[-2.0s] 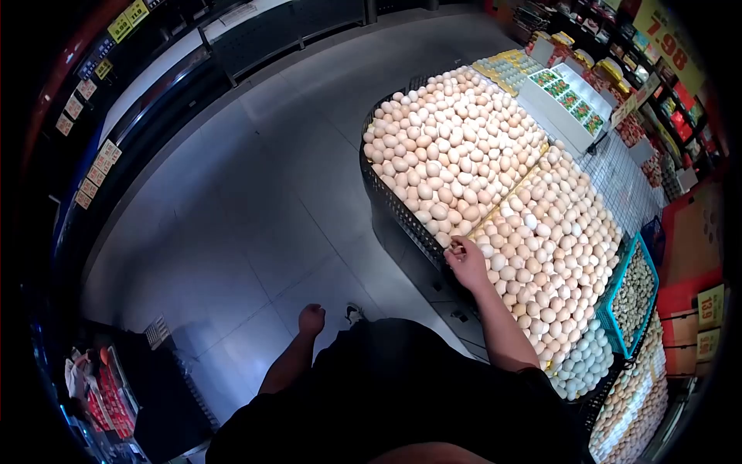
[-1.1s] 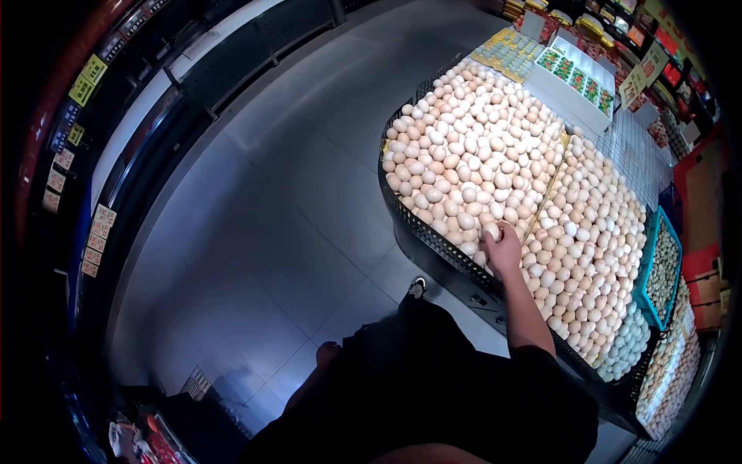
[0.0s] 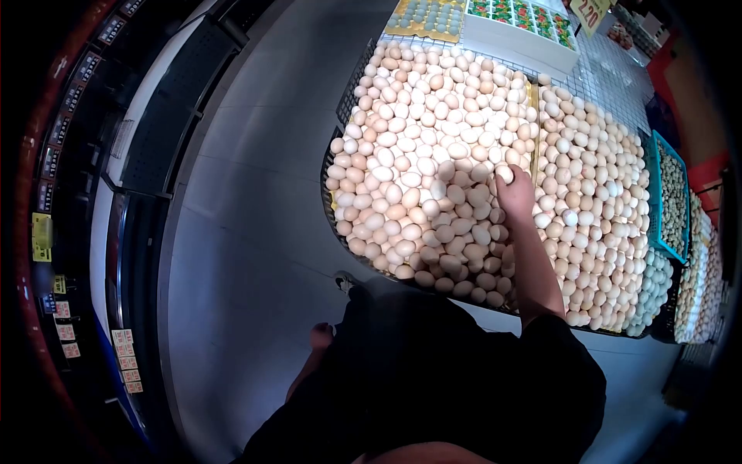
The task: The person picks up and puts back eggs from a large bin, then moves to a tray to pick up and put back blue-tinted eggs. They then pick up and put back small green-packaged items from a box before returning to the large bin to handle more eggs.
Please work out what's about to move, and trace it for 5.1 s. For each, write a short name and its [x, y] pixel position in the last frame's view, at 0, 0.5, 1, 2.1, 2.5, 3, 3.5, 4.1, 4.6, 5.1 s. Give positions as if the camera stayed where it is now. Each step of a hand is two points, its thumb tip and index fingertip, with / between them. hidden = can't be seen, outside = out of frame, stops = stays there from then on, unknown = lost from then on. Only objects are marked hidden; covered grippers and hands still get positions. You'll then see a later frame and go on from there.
cream chicken egg: [504, 174] [480, 178] hidden hidden hidden hidden hidden hidden hidden hidden
blue-tinted egg: hidden hidden hidden hidden hidden hidden [387, 14] [392, 18] outside outside
left hand: [332, 325]/[329, 324] [289, 289]/[289, 289] [265, 315]/[264, 316] [241, 161]/[242, 163] [255, 140]/[253, 145] [278, 61]/[278, 63] [296, 57]/[296, 60] [352, 5]/[353, 7] outside outside
right hand: [499, 177]/[511, 167] [472, 176]/[489, 168] [387, 166]/[403, 156] [358, 37]/[367, 33] [370, 26]/[381, 24] [359, 10]/[373, 10] [377, 9]/[389, 7] [385, 13]/[392, 12] outside outside

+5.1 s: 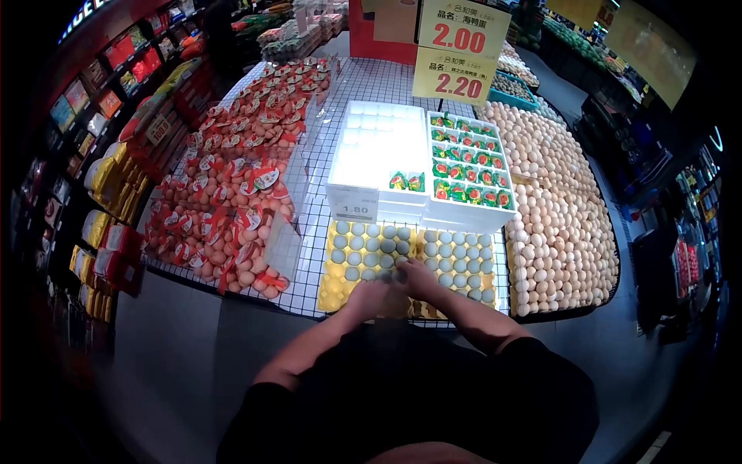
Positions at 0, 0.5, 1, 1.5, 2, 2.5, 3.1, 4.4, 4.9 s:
blue-tinted egg: [357, 286] [326, 280] [336, 273] [335, 272] [338, 266] stops
blue-tinted egg: hidden [488, 296] [488, 296] [488, 296] [488, 296] [488, 297] [504, 293] [372, 297] hidden
blue-tinted egg: hidden [474, 311] [474, 311] [474, 311] [474, 311] [474, 311] [476, 296] [352, 294] [352, 290]
left hand: [382, 300]/[382, 294] [333, 286]/[322, 276] [342, 280]/[334, 268] [341, 277]/[333, 268] [377, 317]/[369, 310] [451, 350]/[448, 341] [489, 321]/[495, 308] [355, 298]/[352, 284] [357, 295]/[356, 282]
right hand: [395, 283]/[398, 268] [404, 280]/[409, 268] [401, 288]/[403, 273] [406, 293]/[409, 273] [498, 320]/[502, 308] [501, 307]/[501, 293] [513, 301]/[518, 286] [370, 305]/[369, 290] [369, 302]/[365, 289]

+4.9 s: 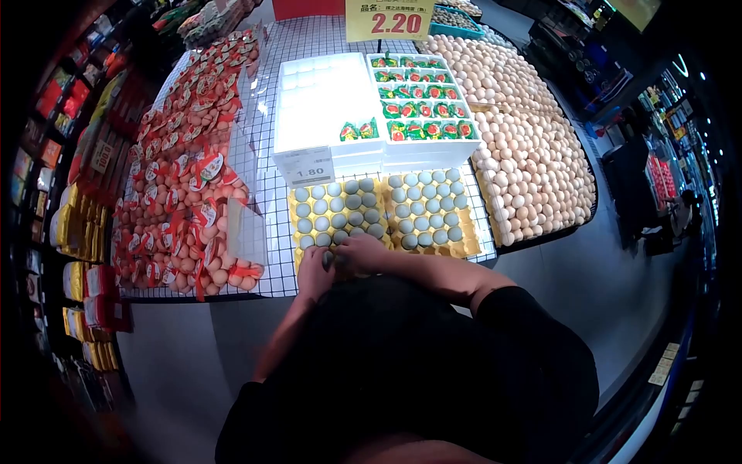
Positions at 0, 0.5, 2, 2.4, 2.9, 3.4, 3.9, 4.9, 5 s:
light brown chicken egg: hidden hidden hidden hidden [538, 212] [545, 203] [583, 175] hidden hidden
left hand: [332, 262]/[328, 249] [335, 263]/[330, 247] [551, 270]/[552, 262] [544, 232]/[541, 221] [540, 218]/[537, 208] [547, 210]/[544, 198] [586, 181]/[582, 172] [576, 184]/[570, 177] [561, 190]/[556, 183]
right hand: [347, 266]/[339, 254] [348, 263]/[343, 254] [508, 378]/[505, 382] [535, 361]/[531, 362] [552, 322]/[549, 324] [558, 294]/[556, 297] [571, 268]/[568, 271] [576, 247]/[574, 250] [572, 249]/[570, 251]

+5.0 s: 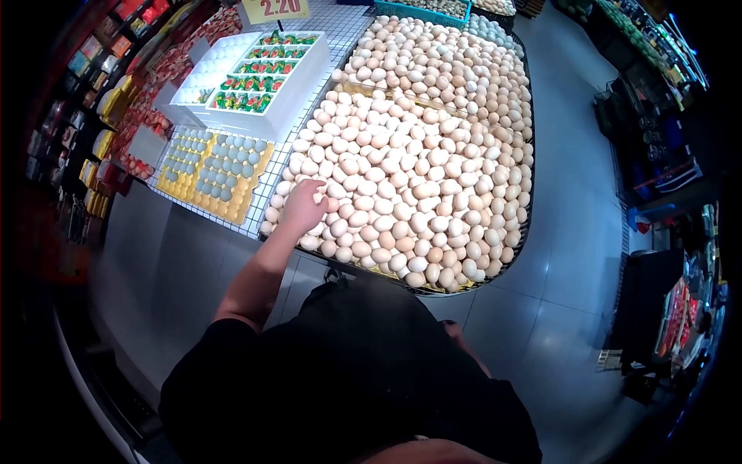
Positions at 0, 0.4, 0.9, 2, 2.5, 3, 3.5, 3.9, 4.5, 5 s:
pale pink chicken egg: hidden [294, 196] [275, 169] [310, 148] hidden hidden hidden hidden hidden hidden
beige chicken egg: hidden hidden hidden hidden hidden [381, 193] [281, 183] [285, 176] [286, 178] hidden
left hand: [326, 198]/[324, 185] [294, 204]/[297, 190] [277, 176]/[278, 164] [316, 150]/[314, 136] [436, 205]/[442, 190] [388, 201]/[381, 183] [287, 187]/[281, 176] [290, 181]/[288, 167] [290, 192]/[284, 174] [306, 235]/[299, 219]
right hand: [438, 320]/[438, 322] [409, 322]/[412, 325] [374, 328]/[379, 330] [394, 347]/[399, 350] [438, 343]/[439, 346] [450, 334]/[450, 336] [428, 319]/[429, 322] [398, 329]/[400, 333] [454, 226]/[464, 220] [459, 206]/[469, 197]

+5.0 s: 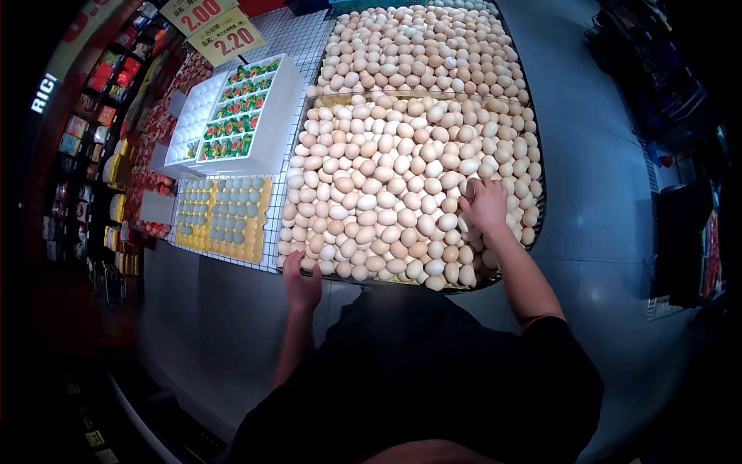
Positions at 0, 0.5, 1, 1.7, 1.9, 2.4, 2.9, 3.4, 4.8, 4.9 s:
cream chicken egg: [473, 187] [468, 184] [379, 250] [295, 229] [304, 229] [295, 236] [277, 261] [289, 236] [336, 247] [336, 247]
cream chicken egg: hidden hidden hidden hidden hidden [463, 223] [353, 240] [324, 247] hidden hidden
cream chicken egg: hidden hidden hidden hidden hidden hidden hidden hidden [479, 208] [460, 220]
left hand: [315, 266]/[303, 253] [340, 276]/[329, 263] [371, 253]/[370, 232] [300, 237]/[293, 220] [310, 237]/[301, 223] [304, 241]/[292, 231] [286, 266]/[272, 256] [294, 243]/[287, 229] [342, 263]/[327, 246] [341, 269]/[327, 253]
right hand: [464, 200]/[472, 187] [466, 192]/[473, 177] [376, 262]/[375, 237] [440, 254]/[453, 238] [462, 241]/[474, 227] [460, 230]/[463, 212] [355, 249]/[352, 232] [328, 256]/[321, 240] [478, 215]/[486, 203] [460, 227]/[466, 214]

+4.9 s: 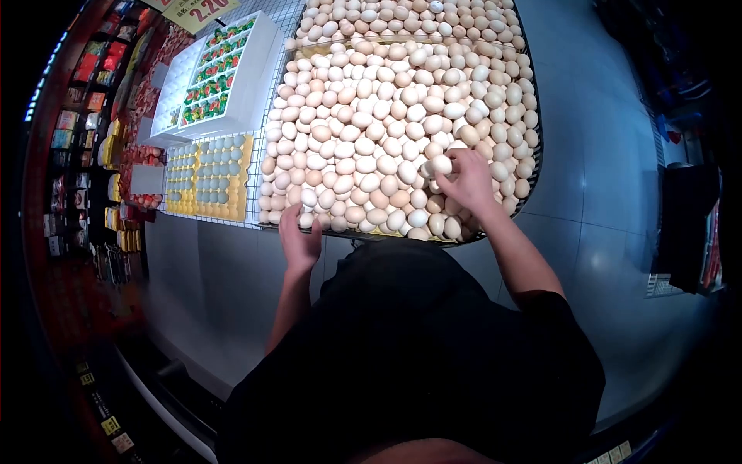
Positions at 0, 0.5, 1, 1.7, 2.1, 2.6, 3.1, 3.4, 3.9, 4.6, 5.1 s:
cream chicken egg: [441, 166] [345, 207] [341, 203] hidden hidden hidden hidden hidden hidden hidden hidden
left hand: [315, 221]/[300, 204] [314, 214]/[305, 199] [308, 213]/[303, 198] [353, 214]/[350, 197] [362, 233]/[358, 216] [370, 273]/[370, 259] [427, 299]/[430, 286] [523, 308]/[531, 295] [564, 288]/[568, 276] [614, 153]/[613, 142] [603, 115]/[599, 106]
right hand: [440, 174]/[447, 160] [351, 217]/[353, 204] [346, 216]/[342, 203] [462, 228]/[465, 224] [477, 235]/[480, 223] [464, 329]/[473, 320] [481, 330]/[481, 328] [526, 329]/[524, 328] [534, 356]/[533, 353] [608, 265]/[605, 268] [601, 218]/[599, 222]

